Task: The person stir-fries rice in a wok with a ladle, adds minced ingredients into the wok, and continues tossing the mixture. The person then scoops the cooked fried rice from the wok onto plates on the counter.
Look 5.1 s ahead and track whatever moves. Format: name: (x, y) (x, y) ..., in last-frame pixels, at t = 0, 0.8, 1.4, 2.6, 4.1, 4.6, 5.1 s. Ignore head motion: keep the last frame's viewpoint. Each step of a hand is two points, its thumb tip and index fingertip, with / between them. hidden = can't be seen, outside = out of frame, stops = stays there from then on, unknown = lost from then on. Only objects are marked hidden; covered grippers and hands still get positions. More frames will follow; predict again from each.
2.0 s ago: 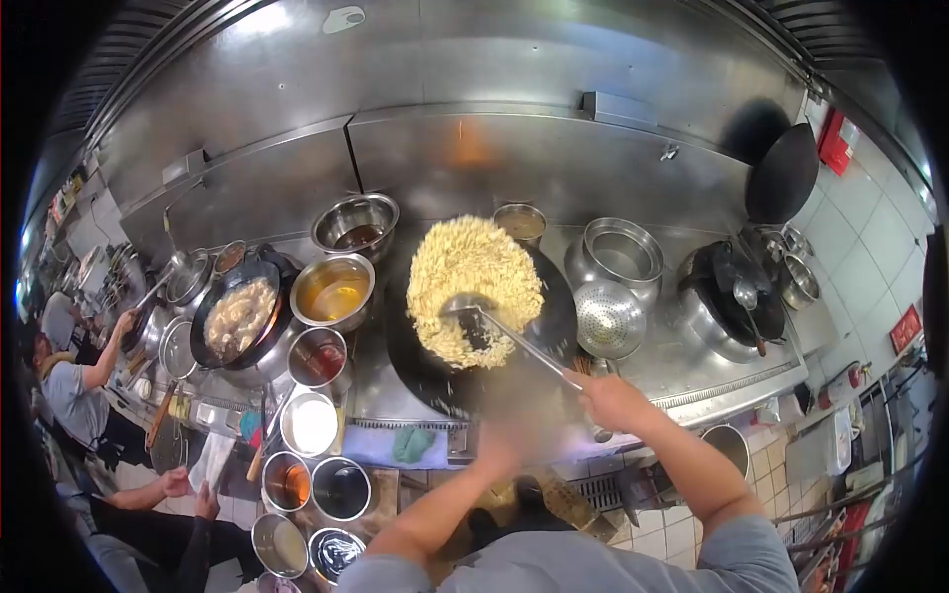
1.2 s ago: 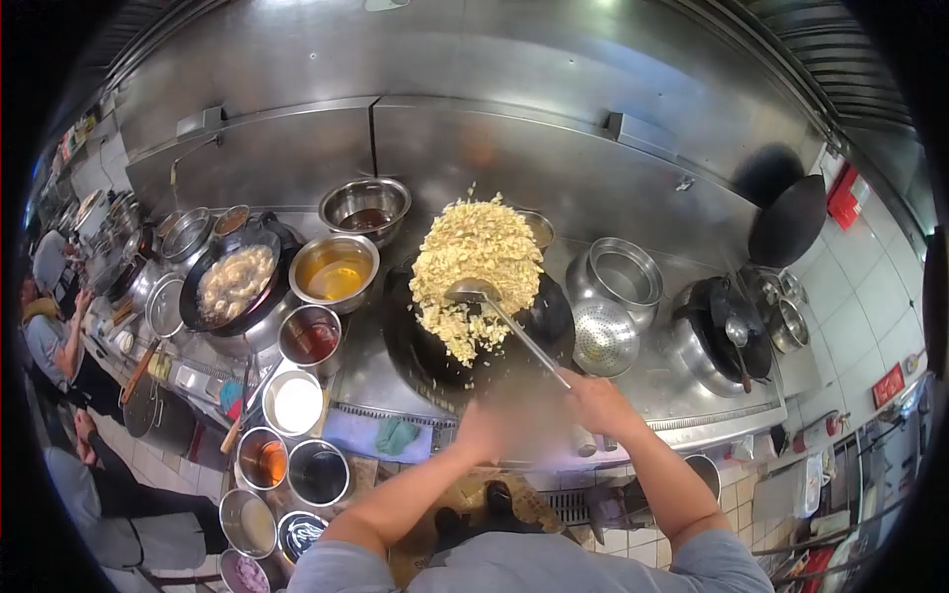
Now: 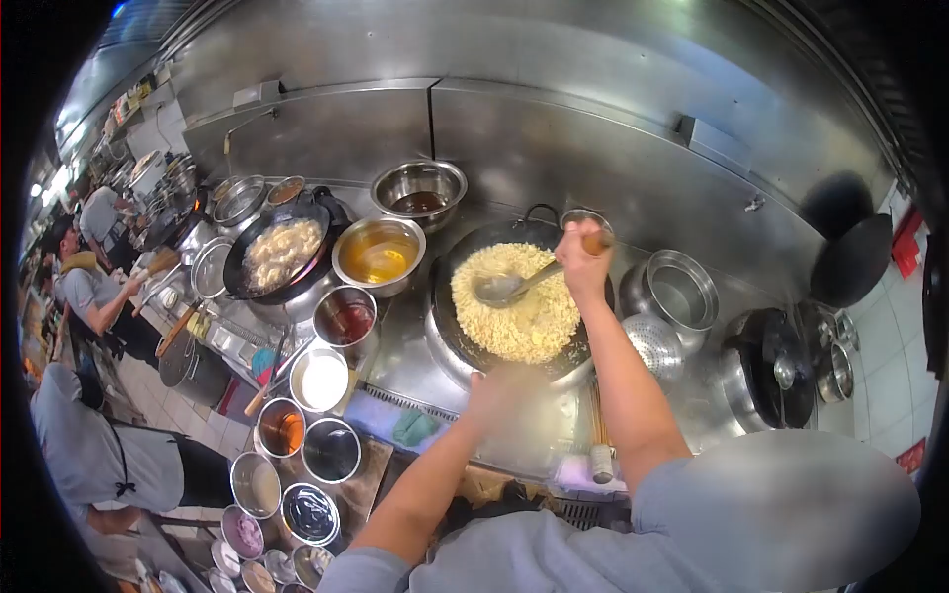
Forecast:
long metal ladle with wooden handle: (540, 274) (599, 275) (605, 295) (583, 255) (570, 283) (554, 270) (599, 239)
left hand: (538, 393)/(525, 380) (530, 390)/(518, 382) (530, 386)/(516, 382) (528, 388)/(513, 382) stops
right hand: (574, 208)/(583, 230) (597, 175)/(604, 199) (630, 238)/(636, 262) (591, 178)/(597, 203) (586, 252)/(595, 273) (569, 199)/(581, 214) (622, 158)/(622, 178)

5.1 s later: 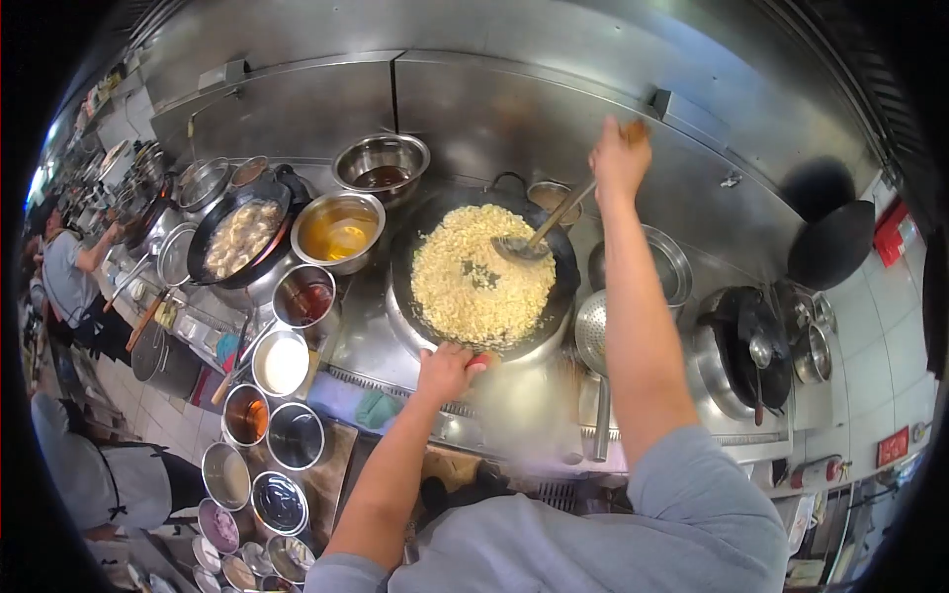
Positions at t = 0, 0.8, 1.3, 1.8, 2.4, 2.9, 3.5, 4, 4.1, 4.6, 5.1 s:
long metal ladle with wooden handle: (564, 211) (516, 294) (500, 340) stops
left hand: (481, 367)/(467, 361) (476, 367)/(469, 361) (380, 518)/(381, 519) (448, 520)/(441, 518) (510, 521)/(514, 520) (459, 534)/(457, 539) (472, 556)/(464, 563) (498, 553)/(485, 554) (536, 550)/(520, 550) outside outside
right hand: (586, 124)/(586, 145) (528, 301)/(534, 312) (525, 557)/(526, 553) (556, 532)/(554, 529) (566, 542)/(563, 540) (571, 538)/(568, 541) (517, 563)/(512, 573) (536, 568)/(531, 560) (538, 564)/(537, 548) (657, 548)/(648, 544) (619, 552)/(610, 552)

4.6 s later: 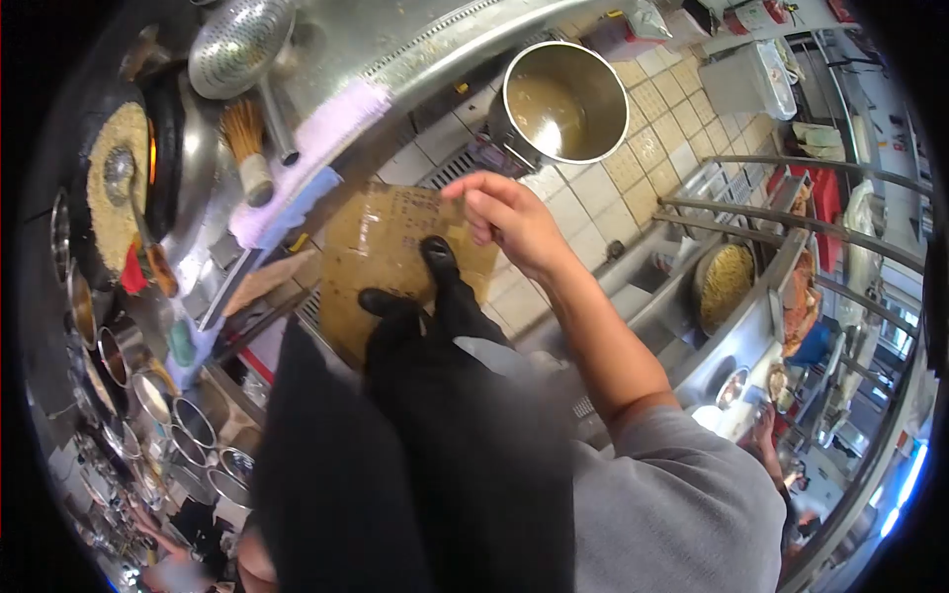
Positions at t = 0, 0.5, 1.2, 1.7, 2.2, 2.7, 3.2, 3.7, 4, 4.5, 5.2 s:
large black wok: (116, 182) (116, 182) (116, 182) (114, 187) (113, 189) (115, 188) (116, 191) (113, 185) (107, 246) (106, 221) (114, 186)
long metal ladle with wooden handle: (136, 215) (136, 215) (136, 215) (111, 195) (109, 186) (169, 127) (155, 166) (126, 222) (115, 269) (111, 268) (179, 171)
red and yellow cloth: (135, 270) (135, 270) (135, 270) (131, 252) (131, 254) (136, 254) (133, 258) (136, 248) (103, 296) (126, 281) hidden
yellow fried rice: (117, 184) (117, 184) (117, 184) (112, 194) (127, 181) (126, 178) (119, 180) (110, 183) (107, 252) (105, 231) (118, 191)
left hand: outside/(456, 559) outside/(628, 584) (187, 300)/(194, 305) (132, 254)/(130, 254) (133, 261)/(133, 264) (139, 258)/(135, 262) (132, 263)/(135, 265) (138, 247)/(144, 252) (104, 296)/(112, 307) (128, 281)/(140, 287) (134, 257)/(134, 258)
right hand: (466, 198)/(446, 201) (426, 243)/(418, 251) (241, 197)/(243, 226) (121, 235)/(128, 218) (116, 210)/(118, 200) (200, 128)/(183, 116) (171, 184)/(165, 164) (153, 254)/(131, 227) (107, 308)/(94, 264) (112, 310)/(96, 278) (210, 172)/(194, 156)

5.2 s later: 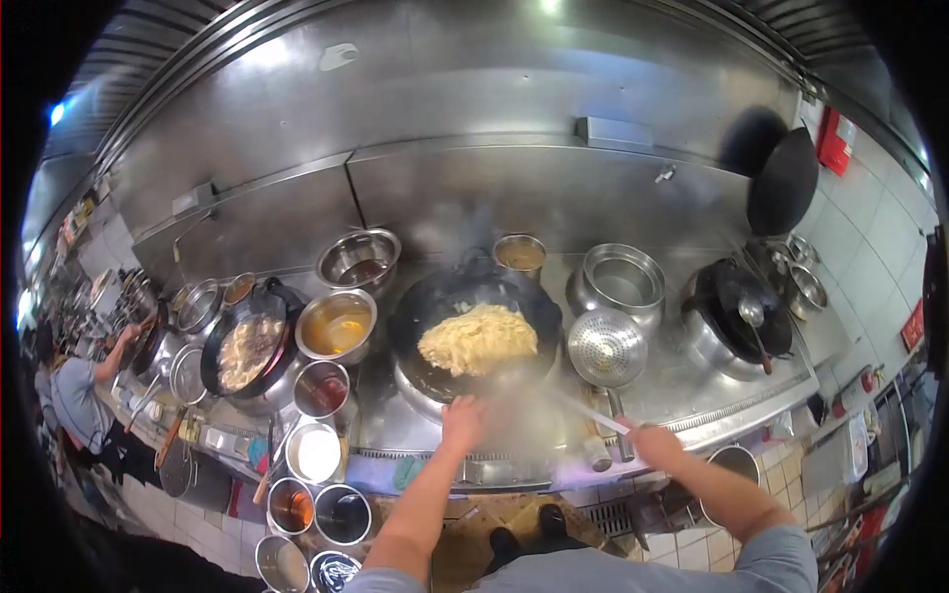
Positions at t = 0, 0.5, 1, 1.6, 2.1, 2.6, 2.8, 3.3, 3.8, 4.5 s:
large black wok: (476, 331) (476, 328) (478, 331) (479, 346) (481, 378) (472, 340) (473, 325) (467, 327) (475, 323) (477, 324)
long metal ladle with wooden handle: (572, 405) (525, 389) (501, 380) (531, 386) (581, 431) (515, 371) (519, 365) (498, 285) (510, 267) (527, 280)
yellow fried rice: (477, 339) (462, 326) (474, 329) (479, 352) (476, 373) (468, 315) (468, 324) (469, 319) (472, 324) (477, 316)
left hand: (495, 407)/(484, 404) (495, 408)/(483, 407) (497, 409)/(485, 408) (537, 426)/(522, 432) (536, 437)/(520, 434) (516, 413)/(506, 409) (509, 406)/(498, 404) (515, 403)/(499, 402) (515, 404)/(497, 406) (507, 403)/(492, 407)
right hand: (629, 439)/(617, 419) (571, 423)/(563, 405) (557, 426)/(550, 403) (599, 433)/(579, 402) (663, 456)/(628, 432) (552, 417)/(540, 395) (575, 371)/(558, 365) (522, 204)/(526, 224) (499, 191)/(507, 208) (514, 199)/(528, 219)

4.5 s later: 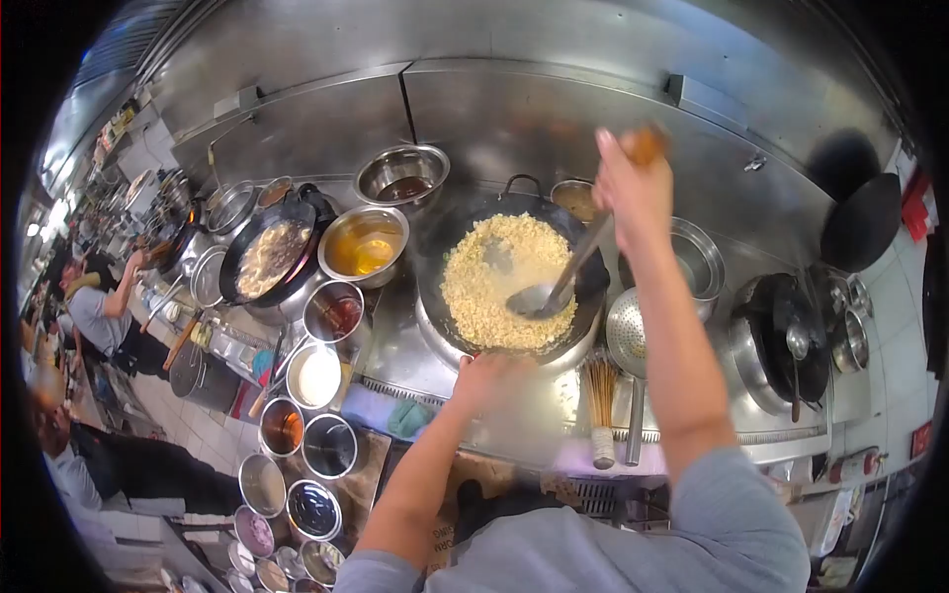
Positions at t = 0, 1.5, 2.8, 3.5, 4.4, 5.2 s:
large black wok: (513, 277) (489, 333) (487, 323) (483, 364) (495, 287) (511, 274)
long metal ladle with wooden handle: (580, 252) (563, 340) (561, 369) (550, 380) (534, 254) (578, 221)
red and yellow cloth: hidden hidden (532, 405) hidden (513, 366) hidden
yellow fried rice: (509, 282) (481, 317) (472, 326) (469, 313) (486, 289) (506, 279)
left hand: (524, 375)/(507, 374) (535, 428)/(514, 420) (543, 418)/(521, 417) (526, 461)/(504, 456) (519, 376)/(507, 365) (524, 376)/(511, 370)
right hand: (586, 146)/(599, 176) (613, 222)/(620, 248) (633, 270)/(642, 296) (640, 290)/(650, 306) (568, 164)/(572, 180) (608, 147)/(613, 168)

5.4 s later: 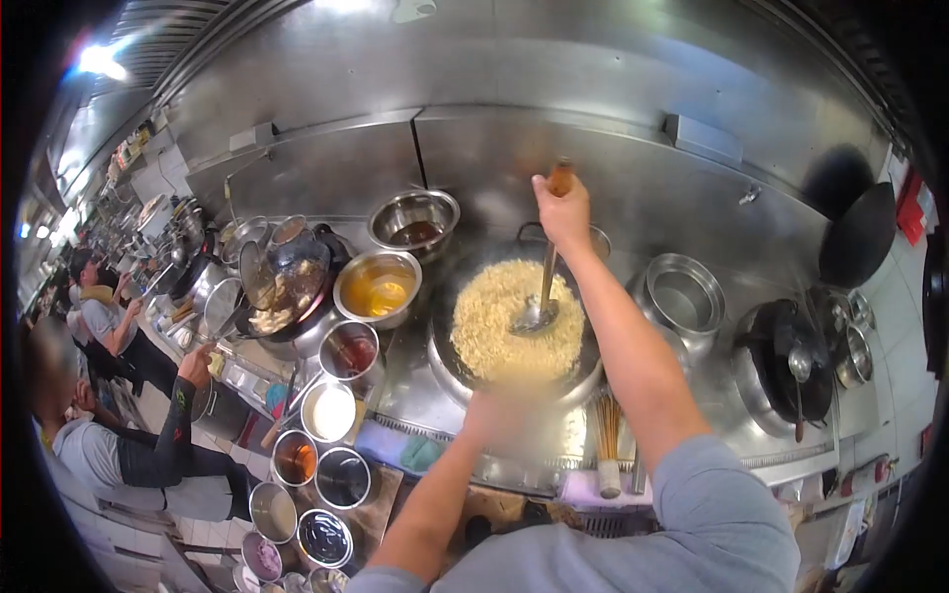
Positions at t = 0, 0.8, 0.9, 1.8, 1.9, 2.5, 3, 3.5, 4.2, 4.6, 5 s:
large black wok: (519, 316) (514, 324) (512, 325) (517, 326) (517, 326) (524, 324) (511, 327) (493, 383) (501, 376) (510, 356) (514, 331)
long metal ladle with wooden handle: (549, 267) (544, 298) (550, 318) (553, 362) (567, 365) (593, 341) (512, 363) (590, 478) (563, 462) (542, 408) (578, 367)
red and yellow cloth: hidden hidden (525, 404) (522, 406) (523, 406) (525, 404) (518, 407) (524, 417) (533, 436) (528, 421) (522, 406)
yellow fried rice: (516, 320) (513, 331) (507, 332) (515, 329) (516, 328) (518, 338) (516, 341) (496, 382) (496, 387) (511, 324) (509, 333)
left hand: (533, 412)/(517, 407) (530, 416)/(516, 410) (527, 414)/(513, 409) (526, 411)/(510, 413) (526, 410)/(512, 410) (526, 413)/(512, 409) (520, 411)/(510, 411) (541, 459)/(520, 458) (538, 445)/(522, 443) (530, 454)/(519, 446) (519, 413)/(511, 405)
right hand: (539, 181)/(549, 200) (555, 232)/(562, 247) (557, 257)/(566, 276) (582, 412)/(581, 392) (606, 409)/(604, 386) (630, 389)/(626, 363) (535, 414)/(540, 400) (653, 544)/(641, 503) (618, 527)/(599, 485) (568, 486)/(571, 453) (597, 423)/(606, 402)

